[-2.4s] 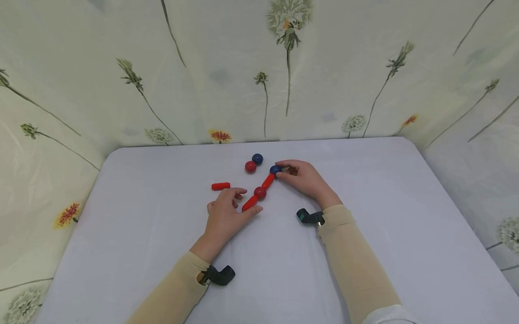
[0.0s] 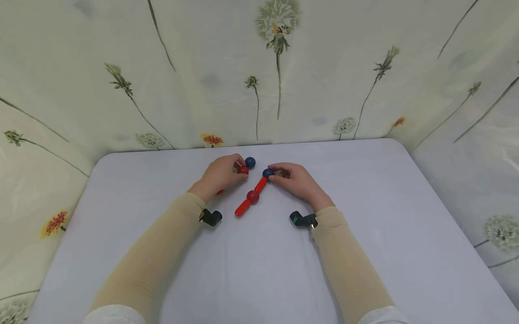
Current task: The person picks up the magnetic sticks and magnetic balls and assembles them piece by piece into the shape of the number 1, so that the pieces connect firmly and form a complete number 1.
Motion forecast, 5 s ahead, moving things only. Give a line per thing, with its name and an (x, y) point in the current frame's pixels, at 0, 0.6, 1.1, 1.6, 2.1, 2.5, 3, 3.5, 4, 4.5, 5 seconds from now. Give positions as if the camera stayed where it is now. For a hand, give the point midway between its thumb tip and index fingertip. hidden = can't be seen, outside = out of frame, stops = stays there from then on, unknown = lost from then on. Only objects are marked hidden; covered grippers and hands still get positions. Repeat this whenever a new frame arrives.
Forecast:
red magnetic ball: (243, 170) (237, 168) (226, 183) (223, 202) (223, 211) (224, 214) (228, 218) stops
left hand: (256, 172) (252, 169) (239, 183) (237, 201) (236, 209) (237, 213) (242, 218) stops

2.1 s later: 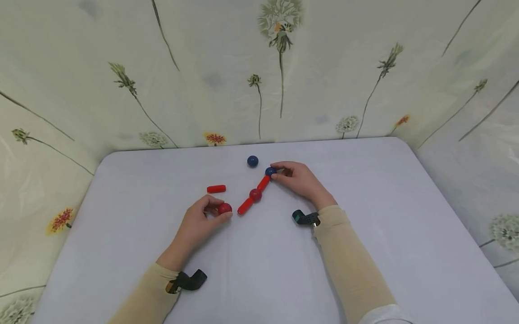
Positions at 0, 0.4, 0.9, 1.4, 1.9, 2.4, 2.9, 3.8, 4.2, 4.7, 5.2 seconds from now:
red magnetic ball: (225, 209) (227, 212) (231, 216) (234, 218) stops
left hand: (238, 207) (240, 211) (245, 216) stops

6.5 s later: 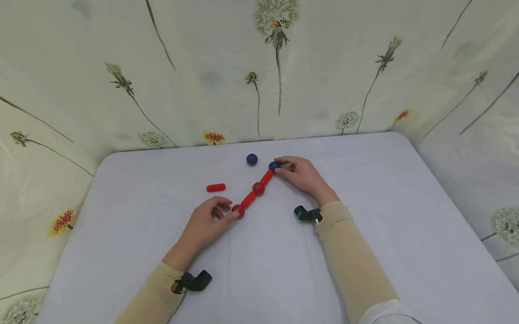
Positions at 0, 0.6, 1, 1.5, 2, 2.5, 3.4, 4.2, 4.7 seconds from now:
red magnetic stick: (216, 187) (216, 187) (216, 187) (215, 187) (216, 188) (216, 189) (214, 209) (221, 217) (223, 219)
left hand: (245, 207) (223, 185) (224, 185) (227, 185) (228, 187) (228, 190) (227, 209) (234, 217) (237, 219)

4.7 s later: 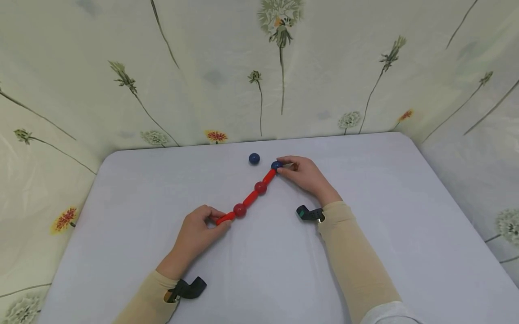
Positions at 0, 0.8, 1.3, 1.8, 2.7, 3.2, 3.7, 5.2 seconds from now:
left hand: (239, 218) (239, 217) (239, 217) (240, 218) (244, 217) (246, 217) (235, 184) (268, 157)

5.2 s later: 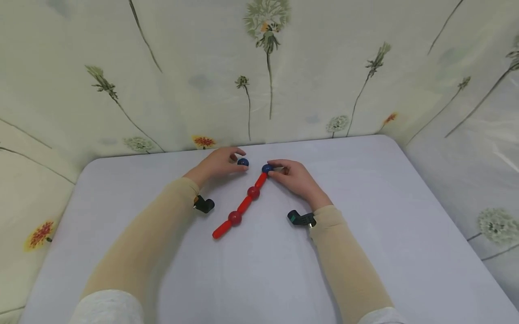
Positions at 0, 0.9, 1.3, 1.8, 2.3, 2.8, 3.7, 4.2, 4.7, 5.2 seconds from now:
blue magnetic ball: (243, 163) (227, 168) (212, 177) (199, 192) (190, 216) (198, 235) (201, 240) (207, 241) (208, 243) (210, 246)
left hand: (257, 163) (240, 170) (228, 177) (215, 193) (207, 215) (214, 231) (216, 238) (221, 239) (223, 242) (224, 245)

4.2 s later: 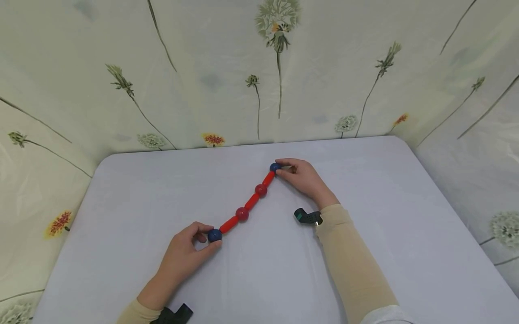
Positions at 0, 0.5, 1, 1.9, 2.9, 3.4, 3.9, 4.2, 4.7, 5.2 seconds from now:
chain of red magnetic sticks and balls: (261, 191) (261, 190) (261, 191) (258, 195) (254, 197) (253, 197) (252, 198) (253, 198) (251, 199) (247, 199)
red magnetic ball: (242, 214) (241, 214) (241, 214) (244, 222) (245, 227) stops
red magnetic stick: (229, 225) (229, 225) (230, 227) (235, 238) (239, 246) (240, 246) (240, 246) (240, 246) (243, 248) (245, 249)
blue magnetic ball: (215, 236) (216, 237) (218, 240) (225, 254) (234, 264) (235, 265) (235, 265) (235, 266) (239, 268) (243, 270)
left hand: (229, 234) (230, 236) (232, 240) (239, 252) (244, 261) (246, 262) (246, 262) (246, 262) (250, 265) (254, 267)
right hand: (285, 168) (285, 168) (285, 168) (279, 169) (272, 170) (275, 172) (275, 188) (269, 194) (265, 197) (262, 197)

